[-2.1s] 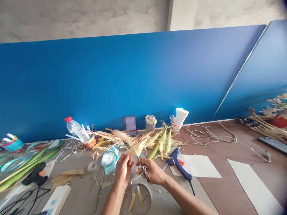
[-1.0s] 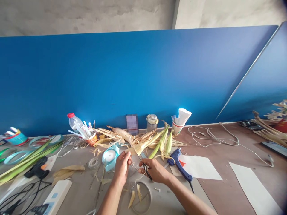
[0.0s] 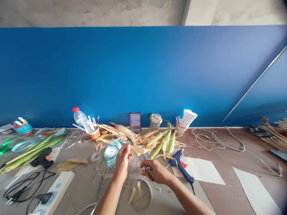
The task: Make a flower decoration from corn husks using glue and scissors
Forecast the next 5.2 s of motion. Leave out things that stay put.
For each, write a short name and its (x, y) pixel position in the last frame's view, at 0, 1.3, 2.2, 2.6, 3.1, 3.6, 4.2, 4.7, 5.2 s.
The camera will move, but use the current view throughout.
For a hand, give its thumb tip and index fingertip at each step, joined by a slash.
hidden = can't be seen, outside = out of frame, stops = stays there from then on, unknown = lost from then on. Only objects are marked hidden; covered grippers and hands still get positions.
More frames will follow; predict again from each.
black-handled scissors: (146, 168) (147, 169) (148, 169) (153, 159) (156, 155) (156, 155) (159, 151) (158, 152) (157, 155)
dried corn husk sheet: (140, 150) (140, 153) (140, 153) (138, 154) (138, 154) (138, 154) (139, 154) (141, 149) (131, 143)
small corn husk petal: hidden hidden hidden (137, 158) (139, 184) (134, 186) stops
left hand: (130, 146)/(130, 149) (131, 148)/(132, 143) (133, 149)/(134, 142) (136, 151)/(137, 148) (143, 179)/(146, 182) (142, 172)/(146, 173) (131, 156)/(136, 146) (131, 151)/(136, 151) (135, 151)/(135, 147)
right hand: (141, 171)/(142, 171) (143, 172)/(142, 173) (144, 171)/(144, 173) (147, 159)/(147, 161) (151, 155)/(152, 160) (151, 155)/(150, 157) (153, 153)/(150, 149) (152, 152)/(150, 147) (149, 156)/(149, 146)

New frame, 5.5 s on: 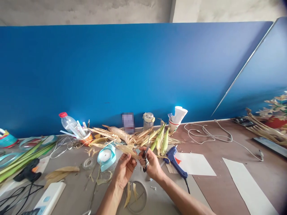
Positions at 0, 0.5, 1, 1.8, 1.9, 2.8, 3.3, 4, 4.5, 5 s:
black-handled scissors: (146, 156) (150, 153) (153, 150) (144, 166) (144, 167) (144, 166) (143, 166) (143, 166) (143, 167) (143, 169)
dried corn husk sheet: (127, 150) (131, 148) (140, 154) (129, 143) (129, 143) (137, 147) (136, 147) (135, 147) (134, 152) (133, 155)
left hand: (131, 154)/(131, 151) (132, 154)/(134, 154) (135, 157)/(134, 160) (124, 150)/(123, 151) (124, 150)/(123, 150) (130, 153)/(129, 155) (130, 153)/(128, 154) (129, 153)/(128, 154) (127, 151)/(126, 154) (124, 149)/(125, 154)
right hand: (138, 160)/(139, 151) (143, 154)/(145, 146) (146, 149)/(148, 147) (141, 175)/(136, 168) (142, 178)/(136, 170) (139, 173)/(135, 167) (137, 172)/(135, 168) (138, 171)/(138, 170) (138, 174)/(139, 173) (137, 176)/(138, 175)

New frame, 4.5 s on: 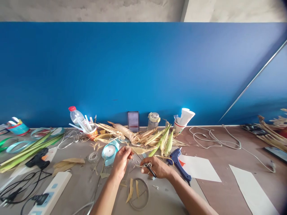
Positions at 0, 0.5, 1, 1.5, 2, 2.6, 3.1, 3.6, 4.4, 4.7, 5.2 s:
black-handled scissors: (147, 165) (147, 167) (146, 167) (146, 167) (146, 167) (146, 166) (146, 166) (146, 166) (148, 164) (151, 158) (151, 155)
dried corn husk sheet: (139, 150) (139, 153) (138, 152) (139, 153) (138, 153) (138, 153) (141, 153) (141, 153) (143, 152) (145, 146) (146, 146)
small corn husk petal: hidden hidden hidden hidden hidden hidden hidden hidden (135, 157) (139, 166) (135, 189)
left hand: (132, 148)/(131, 151) (129, 146)/(129, 151) (129, 146)/(129, 151) (129, 146)/(128, 152) (128, 146)/(128, 151) (129, 146)/(129, 153) (132, 148)/(132, 155) (133, 148)/(132, 155) (132, 149)/(132, 155) (138, 156)/(138, 159) (139, 184)/(144, 187)
right hand: (142, 171)/(142, 171) (141, 173)/(142, 173) (140, 172)/(142, 173) (140, 173)/(143, 174) (140, 174)/(143, 176) (140, 172)/(142, 173) (140, 171)/(140, 171) (141, 171)/(141, 172) (142, 169)/(145, 171) (146, 161)/(146, 166) (150, 157)/(145, 162)

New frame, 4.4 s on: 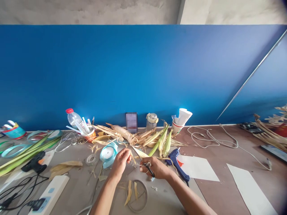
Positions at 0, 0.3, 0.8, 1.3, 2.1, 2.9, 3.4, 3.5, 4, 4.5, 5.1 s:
black-handled scissors: (146, 165) (149, 159) (149, 156) (149, 165) (150, 159) (147, 167) (146, 166) (145, 165) (145, 165) (145, 166) (145, 169)
dried corn husk sheet: (141, 153) (143, 147) (144, 147) (136, 156) (136, 154) (132, 143) (139, 145) (138, 146) (136, 146) (138, 147) (136, 153)
small corn husk petal: (133, 158) (137, 168) (133, 191) (133, 188) stops
left hand: (130, 150)/(131, 156) (136, 158)/(136, 161) (138, 186)/(143, 189) (132, 153)/(133, 153) (127, 154)/(129, 155) (129, 151)/(127, 156) (133, 153)/(130, 159) (132, 153)/(130, 159) (131, 152)/(128, 158) (128, 149)/(126, 153) (126, 149)/(126, 149)
right hand: (140, 171)/(144, 172) (144, 162)/(144, 167) (148, 159)/(143, 163) (149, 169)/(143, 173) (152, 161)/(145, 166) (145, 175)/(141, 174) (140, 174)/(140, 171) (140, 172)/(141, 171) (140, 170)/(142, 171) (141, 173)/(143, 173) (141, 174)/(143, 174)

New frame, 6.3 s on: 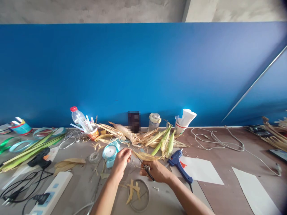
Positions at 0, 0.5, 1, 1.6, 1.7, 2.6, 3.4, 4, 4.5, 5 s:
right hand: (141, 173)/(144, 174) (141, 172)/(145, 174) (143, 172)/(145, 172) (142, 174)/(143, 174) (141, 174)/(143, 173) (141, 173)/(144, 174) (141, 171)/(145, 173) (142, 169)/(144, 170) (143, 167)/(144, 165) (142, 168)/(143, 164)

